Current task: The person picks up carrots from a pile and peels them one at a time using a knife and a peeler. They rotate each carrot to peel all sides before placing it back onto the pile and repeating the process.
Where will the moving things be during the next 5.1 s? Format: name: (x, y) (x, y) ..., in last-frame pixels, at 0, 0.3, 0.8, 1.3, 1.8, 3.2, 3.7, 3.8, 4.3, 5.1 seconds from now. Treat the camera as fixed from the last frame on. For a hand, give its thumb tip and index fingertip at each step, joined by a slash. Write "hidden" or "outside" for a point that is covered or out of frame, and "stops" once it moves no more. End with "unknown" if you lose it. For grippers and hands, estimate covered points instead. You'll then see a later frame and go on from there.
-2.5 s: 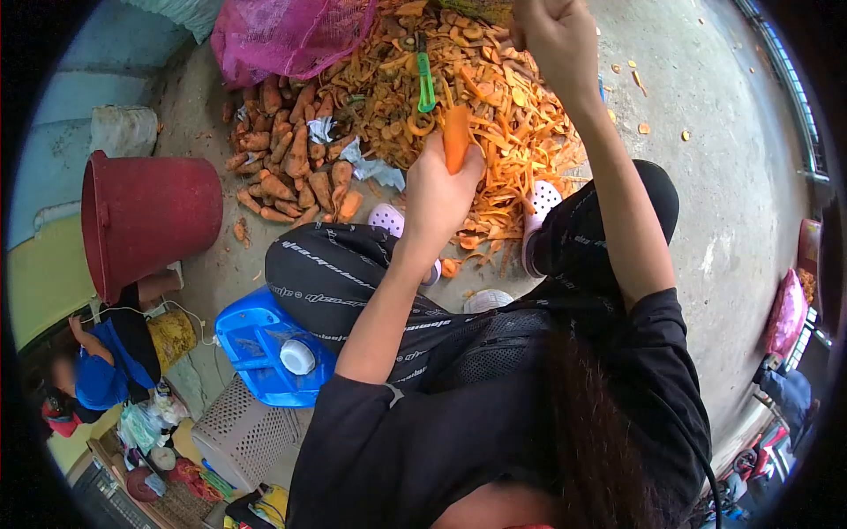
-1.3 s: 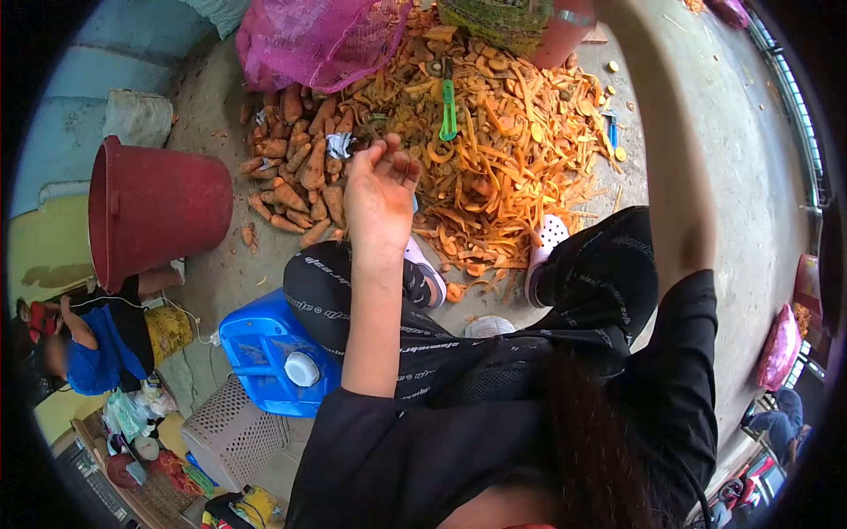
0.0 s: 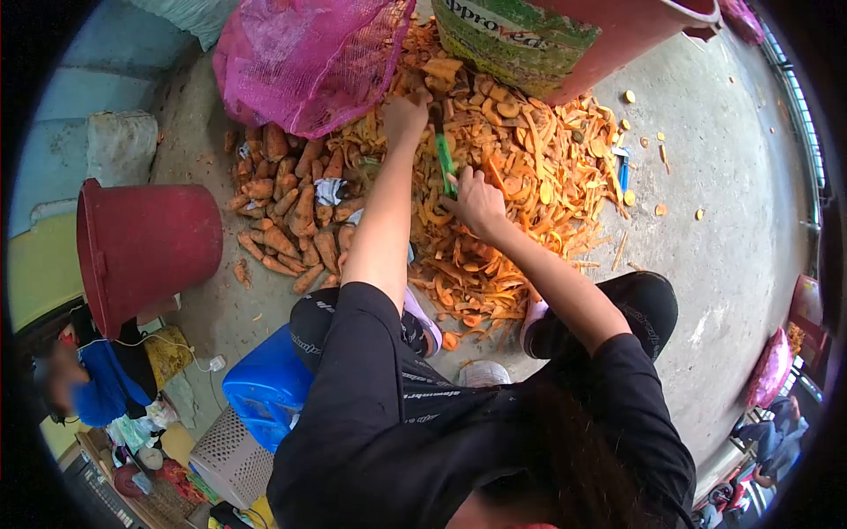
green-handled knife: (443, 155) (435, 153) (435, 155) (446, 150) (459, 156) (466, 150) (467, 170) (464, 175) (485, 124) (473, 109)
left hand: (426, 93)/(389, 100) (430, 91)/(411, 93) (424, 84)/(407, 65) (308, 150)/(299, 150) (311, 246)/(300, 246) (325, 269)/(313, 271) (331, 275)/(312, 269) (326, 274)/(312, 269) (333, 247)/(318, 239) (332, 182)/(320, 176)
right hand: (442, 199)/(470, 180) (446, 201)/(465, 175) (448, 202)/(465, 175) (467, 179)/(489, 172) (490, 186)/(515, 170) (502, 173)/(522, 174) (494, 207)/(512, 197) (493, 206)/(511, 201) (487, 154)/(507, 163) (464, 139)/(484, 142)

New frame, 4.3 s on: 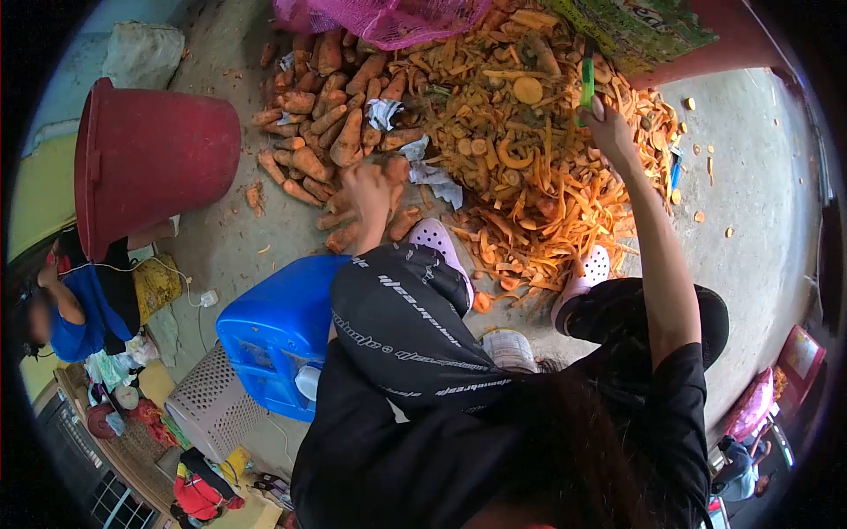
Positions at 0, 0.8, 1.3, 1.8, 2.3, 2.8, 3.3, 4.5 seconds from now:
green-handled knife: (588, 79) (577, 64) (572, 54) (578, 44) (503, 64) (557, 62) (539, 114) (682, 179)
large dirty carrot: hidden hidden hidden (371, 112) (476, 143) (478, 166) (515, 179) (606, 275)
left hand: (379, 175)/(362, 164) (393, 104)/(380, 94) (377, 93)/(359, 83) (367, 90)/(347, 89) (475, 66)/(447, 67) (477, 100)/(449, 82) (518, 135)/(486, 108) (613, 283)/(601, 221)
right hand: (580, 110)/(593, 125) (558, 88)/(574, 98) (551, 83)/(569, 88) (559, 67)/(565, 72) (497, 122)/(493, 108) (540, 117)/(526, 110) (529, 191)/(532, 159) (646, 241)/(637, 225)

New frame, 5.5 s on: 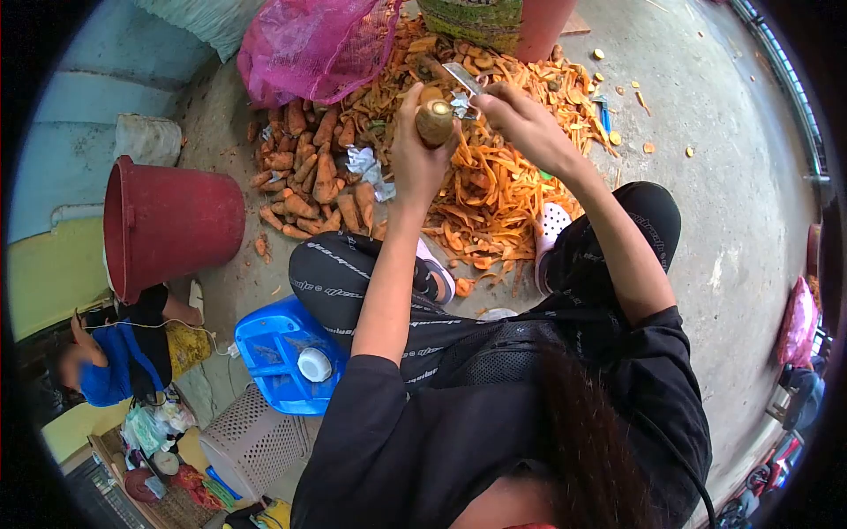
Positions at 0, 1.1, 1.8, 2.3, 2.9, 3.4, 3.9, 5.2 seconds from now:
green-handled knife: (471, 86) (510, 132) (514, 121) (468, 134) (458, 142) (473, 115) hidden (508, 104)
large dirty carrot: (434, 119) (453, 127) (444, 148) (407, 137) (412, 135) (407, 141) (431, 144) (431, 113)
left hand: (460, 126)/(418, 89) (471, 158)/(447, 107) (418, 112)/(431, 107) (343, 133)/(388, 111) (353, 136)/(389, 114) (353, 136)/(387, 119) (408, 112)/(443, 110) (326, 109)/(424, 100)
right hand: (479, 104)/(481, 100) (435, 156)/(484, 136) (504, 83)/(485, 92) (442, 171)/(485, 143) (432, 166)/(480, 152) (454, 137)/(472, 126) (484, 90)/(503, 113) (463, 133)/(482, 100)

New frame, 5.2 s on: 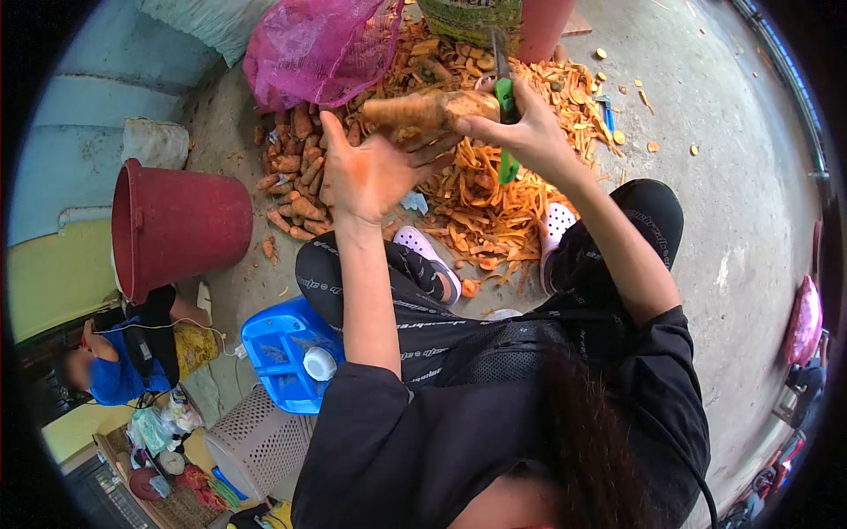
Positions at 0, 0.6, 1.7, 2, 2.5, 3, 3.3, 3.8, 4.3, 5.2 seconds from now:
green-handled knife: (506, 103) (453, 155) (452, 180) (451, 186) (453, 193) (497, 127) (501, 130) (454, 155) (446, 169) (496, 134)
large dirty carrot: (430, 114) (413, 156) (416, 161) (417, 161) (421, 165) (400, 152) (397, 148) (417, 161) (415, 160) (414, 146)
left hand: (328, 112)/(423, 101) (373, 111)/(406, 121) (395, 116)/(412, 123) (397, 116)/(415, 124) (403, 120)/(416, 132) (360, 117)/(396, 121) (370, 111)/(401, 114) (399, 114)/(414, 117) (398, 120)/(412, 120) (371, 115)/(399, 111)
right hand: (461, 132)/(481, 100) (438, 222)/(473, 158) (423, 223)/(467, 185) (422, 224)/(469, 189) (425, 222)/(462, 188) (519, 56)/(463, 87) (468, 103)/(475, 117) (432, 214)/(472, 157) (426, 214)/(457, 168) (505, 71)/(456, 100)

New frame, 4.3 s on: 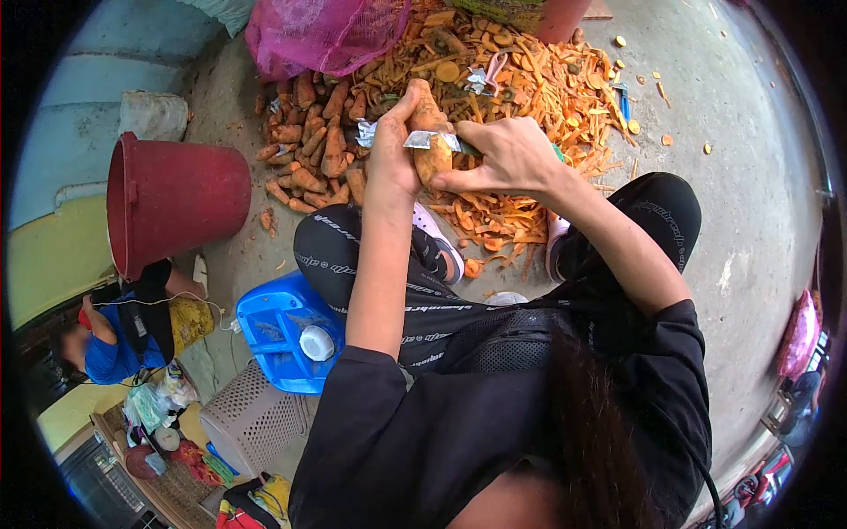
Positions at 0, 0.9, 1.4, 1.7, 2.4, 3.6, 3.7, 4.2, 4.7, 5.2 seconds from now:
green-handled knife: (463, 144) (516, 115) (471, 133) (472, 127) (464, 138) (475, 146) (523, 142) (475, 119) (477, 119) (470, 137)
large dirty carrot: (429, 132) (429, 118) (433, 139) (434, 137) (431, 140) (413, 126) (410, 119) (428, 127) stops
left hand: (413, 89)/(428, 90) (383, 82)/(414, 79) (408, 83)/(424, 86) (408, 79)/(424, 86) (409, 85)/(421, 88) (383, 86)/(414, 88) (377, 80)/(412, 77) (401, 78)/(436, 72) (405, 76)/(442, 71) (406, 84)/(439, 82)
right hand: (439, 191)/(474, 144) (536, 45)/(479, 71) (446, 203)/(488, 136) (447, 200)/(488, 130) (441, 200)/(486, 144) (459, 148)/(479, 139) (486, 84)/(480, 103) (449, 187)/(489, 122) (447, 201)/(491, 126) (442, 197)/(490, 143)

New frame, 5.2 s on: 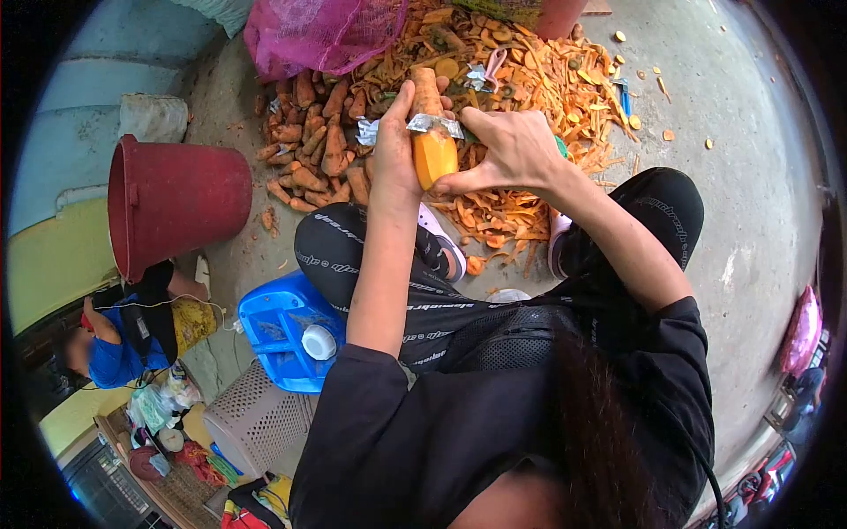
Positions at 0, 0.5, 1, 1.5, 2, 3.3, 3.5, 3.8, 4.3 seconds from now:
green-handled knife: (467, 132) (463, 167) (511, 71) (500, 29) (525, 79) stops
pink Y-shaped peeler: (494, 67) (494, 67) (494, 67) (491, 51) (490, 39) (503, 127) (500, 141) (537, 84) (543, 79)
large dirty carrot: (430, 130) (411, 120) (399, 118) (410, 91) (440, 72) (430, 68) (421, 91) (419, 90) (486, 113)
left hand: (404, 81)/(437, 78) (378, 88)/(414, 82) (357, 90)/(385, 90) (374, 74)/(386, 76) (404, 78)/(418, 77) (390, 63)/(434, 41) (386, 77)/(424, 62) (393, 78)/(428, 67) (465, 94)/(493, 88)
right hand: (442, 195)/(490, 140) (448, 186)/(469, 156) (510, 54)/(511, 63) (494, 54)/(509, 51) (486, 56)/(498, 50) (489, 65)/(481, 95) (475, 86)/(481, 101) (537, 33)/(521, 48) (564, 10)/(518, 20)

